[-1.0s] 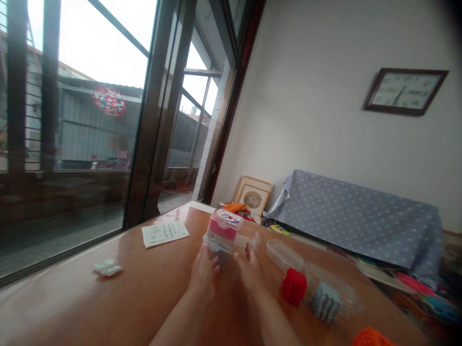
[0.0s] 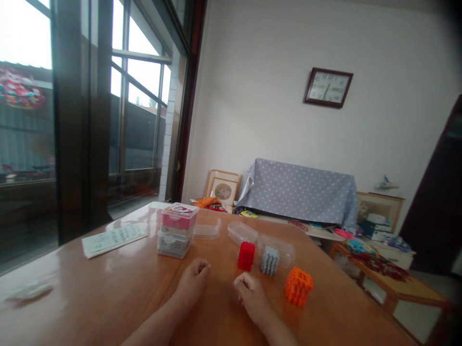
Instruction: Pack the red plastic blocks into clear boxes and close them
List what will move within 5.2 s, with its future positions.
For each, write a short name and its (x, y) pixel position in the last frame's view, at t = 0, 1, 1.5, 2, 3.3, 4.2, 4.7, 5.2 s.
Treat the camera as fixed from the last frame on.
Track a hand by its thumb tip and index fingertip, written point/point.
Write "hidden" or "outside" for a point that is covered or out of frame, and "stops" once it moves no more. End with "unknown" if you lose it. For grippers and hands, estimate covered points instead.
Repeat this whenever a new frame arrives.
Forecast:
clear plastic box: (207, 228) (206, 229) (211, 219) (230, 248) (229, 310) (224, 304) stops
left hand: (210, 266)/(208, 271) (217, 233)/(218, 225) (222, 225)/(222, 221) (237, 249)/(241, 243) (222, 278)/(225, 279) (216, 254)/(211, 261) (218, 248)/(218, 242) (219, 247)/(219, 239)
right hand: (237, 280)/(237, 290) (237, 281)/(236, 289) (236, 283)/(234, 288) (239, 285)/(237, 291) (255, 287)/(254, 292) (255, 278)/(253, 284) stops

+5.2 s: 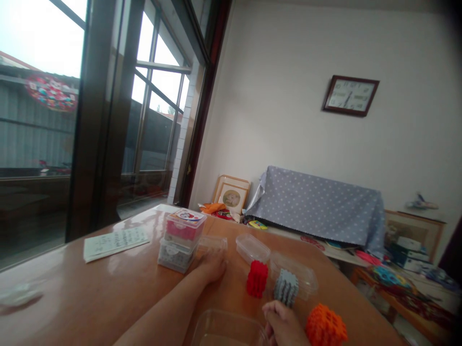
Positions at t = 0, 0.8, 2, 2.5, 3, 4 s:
clear plastic lid: (213, 244) (217, 255) (215, 258) stops
stack of red plastic blocks: (257, 279) (257, 279) (258, 278) (258, 276) (261, 280) (249, 285)
left hand: (226, 263)/(226, 254) (221, 268)/(217, 272) (251, 293)/(257, 268) (251, 296)/(257, 268) (258, 300)/(259, 274) (245, 307)/(248, 280)
right hand: (265, 310)/(262, 316) (264, 309)/(262, 320) (270, 312)/(267, 303) (268, 307)/(271, 290) (263, 309)/(264, 280) (261, 324)/(251, 292)

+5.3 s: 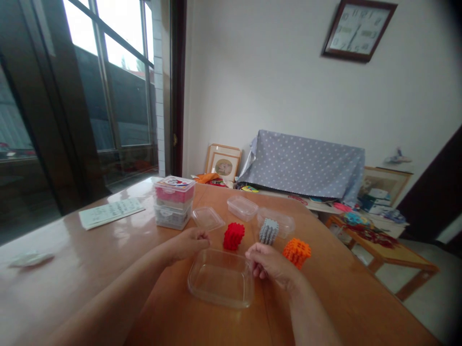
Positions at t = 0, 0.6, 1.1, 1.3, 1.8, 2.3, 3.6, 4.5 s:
clear plastic box: (221, 278) (227, 277) (200, 278) stops
red plastic block: hidden hidden hidden hidden (232, 229) (233, 230) (212, 273) (212, 274)
left hand: (211, 246)/(209, 247) (218, 242)/(213, 246) (206, 227)/(203, 239) (207, 227)/(202, 241) (207, 228)/(202, 241) (208, 230)/(205, 242) (205, 248)/(208, 248) (205, 246)/(206, 248)
right hand: (249, 256)/(250, 260) (252, 252)/(253, 254) (252, 238)/(254, 232) (246, 236)/(250, 224) (238, 238)/(242, 220) (237, 237)/(237, 227) (220, 285)/(219, 273) (235, 240)/(242, 222)

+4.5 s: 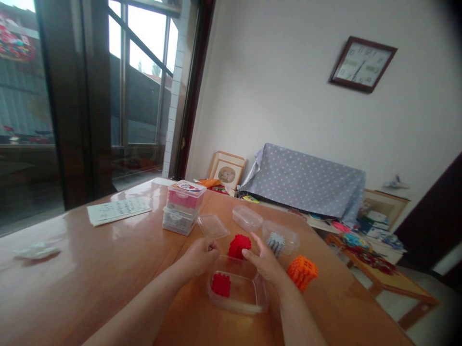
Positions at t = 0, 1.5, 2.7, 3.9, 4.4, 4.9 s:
red plastic block: (242, 242) (221, 282) (219, 283) (216, 277) stops
red plastic block: hidden (241, 243) (241, 243) (241, 242) (242, 268) (239, 281)
left hand: (215, 254)/(216, 256) (221, 260)/(219, 261) (224, 262)/(219, 262) (213, 255)/(215, 253) stops
right hand: (245, 251)/(251, 233) (229, 299)/(229, 284) (230, 287)/(229, 279) (242, 249)/(245, 236) (246, 281)/(246, 259) (245, 297)/(243, 272)

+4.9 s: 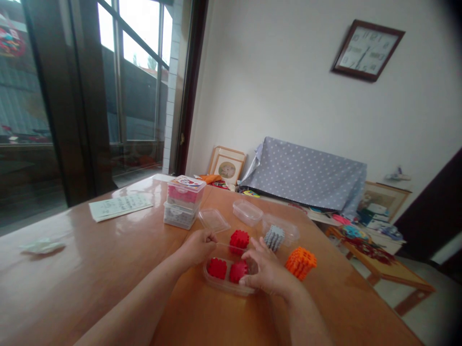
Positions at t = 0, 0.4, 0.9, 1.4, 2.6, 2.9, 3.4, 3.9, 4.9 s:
red plastic block: (240, 236) (240, 236) (240, 236) (239, 238) (239, 269) (237, 273) stops
right hand: (245, 286)/(243, 264) (245, 272)/(243, 267) (249, 244)/(249, 237) (240, 242)/(242, 232) (245, 282)/(241, 265) (249, 266)/(244, 264) (243, 270)/(238, 278) (241, 267)/(234, 272) (247, 249)/(243, 250)

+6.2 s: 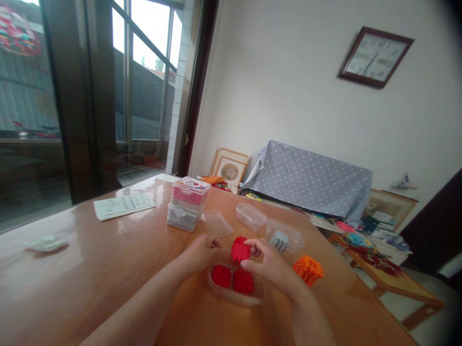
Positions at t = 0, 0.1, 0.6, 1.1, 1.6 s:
red plastic block: (240, 252) (233, 264) (222, 272) stops
left hand: (225, 254)/(221, 254) (228, 254)/(221, 255) (225, 254)/(220, 255) (217, 252)/(220, 251) (214, 252)/(218, 251)
right hand: (245, 262)/(244, 247) (238, 276)/(237, 260) (229, 287)/(232, 278) (255, 241)/(254, 235) (249, 249)/(249, 236)

